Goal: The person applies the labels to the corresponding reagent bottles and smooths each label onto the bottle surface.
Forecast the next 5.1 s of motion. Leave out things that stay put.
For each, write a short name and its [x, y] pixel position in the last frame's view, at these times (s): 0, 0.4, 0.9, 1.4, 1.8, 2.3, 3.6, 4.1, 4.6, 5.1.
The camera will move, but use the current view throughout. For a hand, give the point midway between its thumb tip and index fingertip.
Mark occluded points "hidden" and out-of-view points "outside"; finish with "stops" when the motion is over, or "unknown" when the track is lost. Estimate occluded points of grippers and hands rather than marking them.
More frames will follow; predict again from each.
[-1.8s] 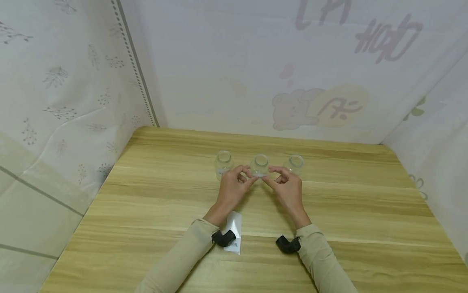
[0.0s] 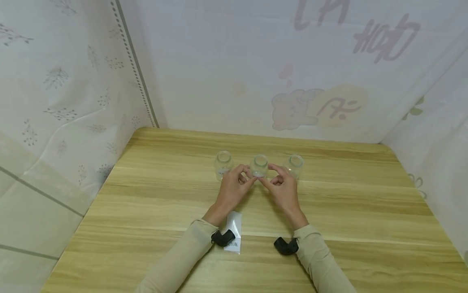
white label backing sheet: [234, 231] [234, 231] [234, 231] [234, 231] [234, 231] [234, 231] [237, 232] [244, 211] [261, 208] [263, 200]
small white printed label: [232, 245] [232, 245] [232, 245] [232, 245] [232, 245] [232, 245] [237, 244] [240, 224] [257, 220] [256, 216]
left hand: [247, 179] [245, 180] [248, 180] [248, 180] [246, 181] [245, 181] [226, 221] [235, 201] [248, 208] [244, 211]
right hand: [258, 172] [260, 173] [258, 173] [258, 173] [258, 173] [259, 173] [236, 225] [246, 205] [255, 213] [261, 207]

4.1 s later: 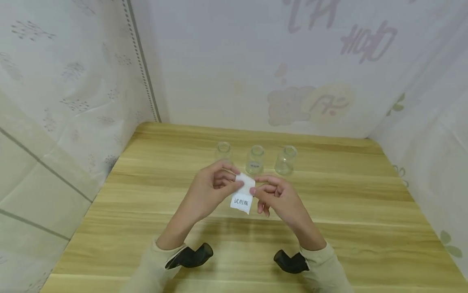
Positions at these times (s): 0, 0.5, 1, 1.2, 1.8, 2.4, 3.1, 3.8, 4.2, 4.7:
white label backing sheet: [244, 191] [259, 186] [261, 180] [260, 180] [263, 179] [260, 184] [230, 231] [239, 233] stops
small white printed label: [241, 202] [255, 196] [255, 193] [254, 194] [259, 193] [258, 193] [250, 187] [253, 189] [257, 188] [265, 182]
left hand: [236, 182] [247, 187] [244, 189] [244, 191] [247, 195] [246, 192] [238, 183] [242, 185] [245, 184] [250, 178]
right hand: [245, 188] [253, 192] [258, 187] [258, 188] [261, 184] [259, 187] [229, 230] [260, 192] [262, 190] [270, 185]

